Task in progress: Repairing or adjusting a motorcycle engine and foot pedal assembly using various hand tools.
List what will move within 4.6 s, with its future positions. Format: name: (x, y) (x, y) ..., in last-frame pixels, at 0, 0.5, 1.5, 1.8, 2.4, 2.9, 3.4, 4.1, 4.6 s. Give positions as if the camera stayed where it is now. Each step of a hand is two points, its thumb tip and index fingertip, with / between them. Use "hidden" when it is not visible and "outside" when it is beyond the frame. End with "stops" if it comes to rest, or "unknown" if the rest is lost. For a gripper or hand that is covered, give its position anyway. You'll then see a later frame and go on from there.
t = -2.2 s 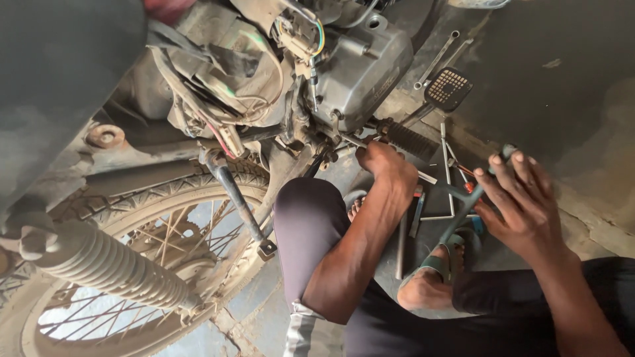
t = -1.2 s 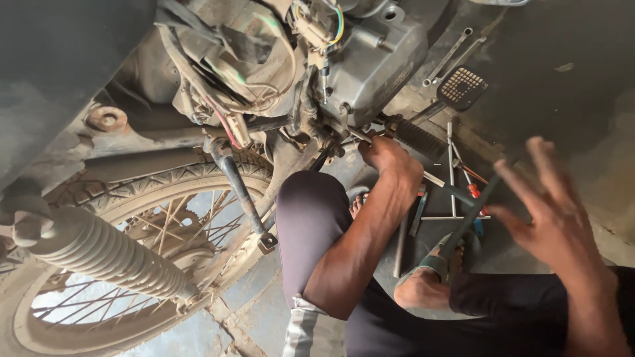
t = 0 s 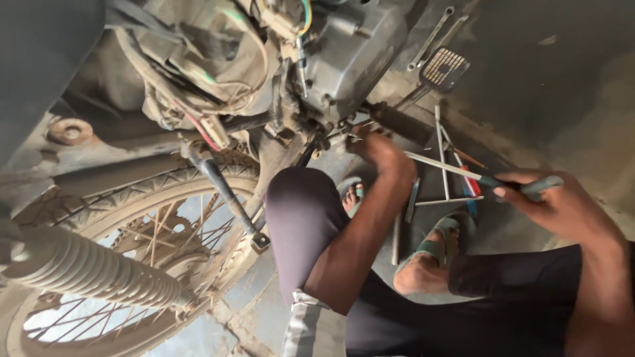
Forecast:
T-handle socket wrench with dark teal grip: (464, 173) (432, 174) (421, 177) (423, 177) (427, 174) (427, 177) (429, 165) (430, 167) (427, 171)
left hand: (350, 150)/(347, 141) (349, 127)/(335, 117) (350, 121)/(343, 114) (351, 123)/(345, 115) (350, 120)/(346, 119) (351, 120)/(346, 116) (387, 144)/(379, 133) (405, 151)/(408, 145) (398, 153)/(400, 146)
right hand: (501, 194)/(496, 179) (457, 194)/(455, 177) (439, 199)/(426, 178) (439, 194)/(433, 175) (442, 217)/(427, 212) (474, 194)/(495, 174) (461, 186)/(470, 205) (456, 221)/(448, 215) (480, 190)/(476, 173)

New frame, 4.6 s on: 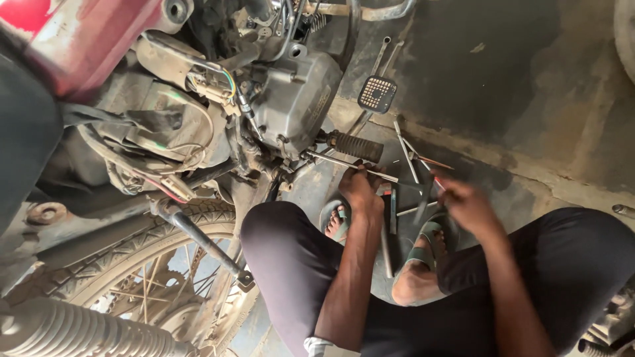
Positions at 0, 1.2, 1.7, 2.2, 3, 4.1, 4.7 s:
left hand: (363, 168)/(363, 162) (354, 160)/(356, 158) (353, 160)/(356, 158) (355, 157)/(356, 154) (344, 160)/(350, 154) (319, 151)/(316, 149) (322, 152)/(314, 148)
right hand: (444, 187)/(437, 172) (429, 225)/(420, 219) (452, 185)/(456, 154) (435, 194)/(431, 165) (426, 189)/(437, 190) (430, 205)/(406, 188) (418, 187)/(432, 171)

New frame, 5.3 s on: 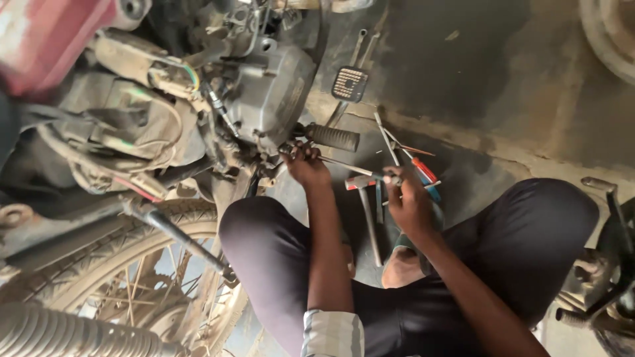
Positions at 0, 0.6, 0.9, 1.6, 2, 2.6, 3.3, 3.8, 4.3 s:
right hand: (389, 177)/(391, 167) (386, 173)/(404, 148) (390, 170)/(415, 148) (388, 173)/(391, 163) (392, 196)/(377, 175) (389, 195)/(368, 177) (361, 188)/(364, 179) (360, 187)/(362, 178) (364, 186)/(368, 183)

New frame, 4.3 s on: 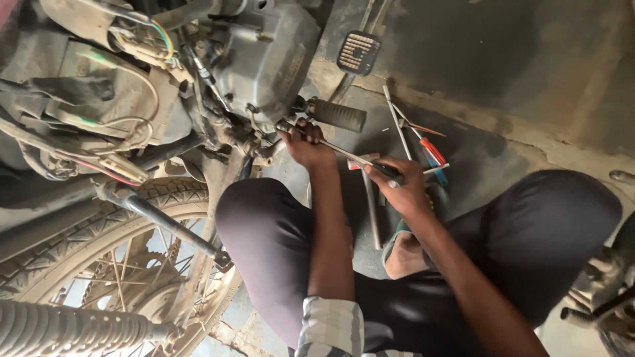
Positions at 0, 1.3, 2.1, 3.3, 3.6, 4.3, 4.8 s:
T-handle socket wrench with dark teal grip: (365, 163) (369, 163) (367, 166) (366, 157) (367, 158) (392, 157) (408, 140)
left hand: (279, 129)/(294, 126) (287, 130)/(289, 124) (279, 132)/(291, 123) (361, 152)/(370, 148) (361, 153)/(370, 148) (372, 151)/(362, 136) (399, 141)/(377, 120)
right hand: (365, 169)/(370, 165) (373, 171)/(373, 155) (372, 173)/(372, 158) (373, 172)/(377, 154) (374, 169)/(378, 156) (402, 174)/(404, 162) (412, 147)/(416, 137)

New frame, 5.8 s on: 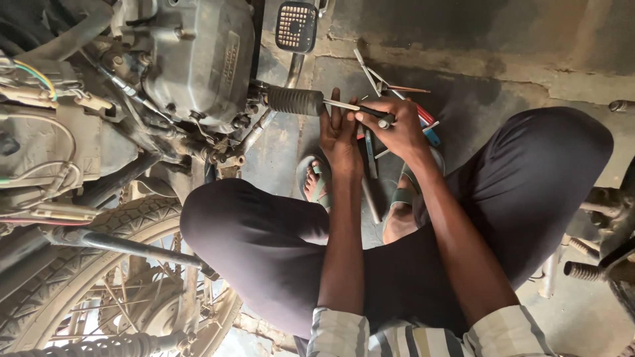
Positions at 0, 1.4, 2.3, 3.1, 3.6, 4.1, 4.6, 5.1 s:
left hand: (352, 116)/(325, 95) (345, 108)/(340, 92) (335, 108)/(332, 96) (348, 107)/(346, 91) (343, 108)/(340, 94) (337, 108)/(337, 95) (338, 107)/(331, 94) (338, 106)/(333, 91)
right hand: (358, 117)/(360, 103) (408, 113)/(411, 121) (394, 136)/(383, 124) (396, 128)/(391, 123) (384, 152)/(379, 149) (390, 124)/(376, 104) (388, 125)/(379, 102) (395, 118)/(390, 78)

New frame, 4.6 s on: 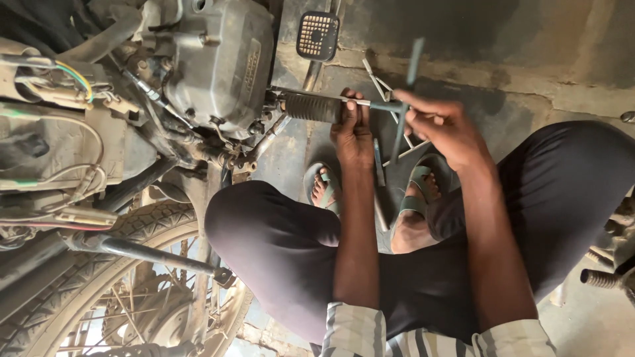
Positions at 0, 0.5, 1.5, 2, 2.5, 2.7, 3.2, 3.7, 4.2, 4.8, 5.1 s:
T-handle socket wrench with dark teal grip: (364, 102) (363, 102) (357, 96) (360, 89) (409, 76) (435, 82) (397, 74) (405, 59) (392, 60) (387, 69) (391, 66)
left hand: (350, 107)/(343, 94) (351, 105)/(345, 91) (356, 101)/(360, 86) (362, 102)/(367, 91) (364, 112)/(364, 93) (388, 107)/(386, 84) (372, 96)/(372, 72) (375, 82)/(376, 57) (368, 79)/(368, 53) (366, 80)/(362, 59) (380, 72)/(381, 53)
right hand: (404, 122)/(394, 100) (410, 115)/(408, 74) (363, 106)/(366, 93) (366, 92)/(372, 86) (437, 85)/(431, 72) (461, 83)/(456, 77) (421, 88)/(412, 70) (421, 63)/(418, 55) (405, 67)/(405, 57) (398, 79)/(397, 75) (402, 70)/(407, 53)

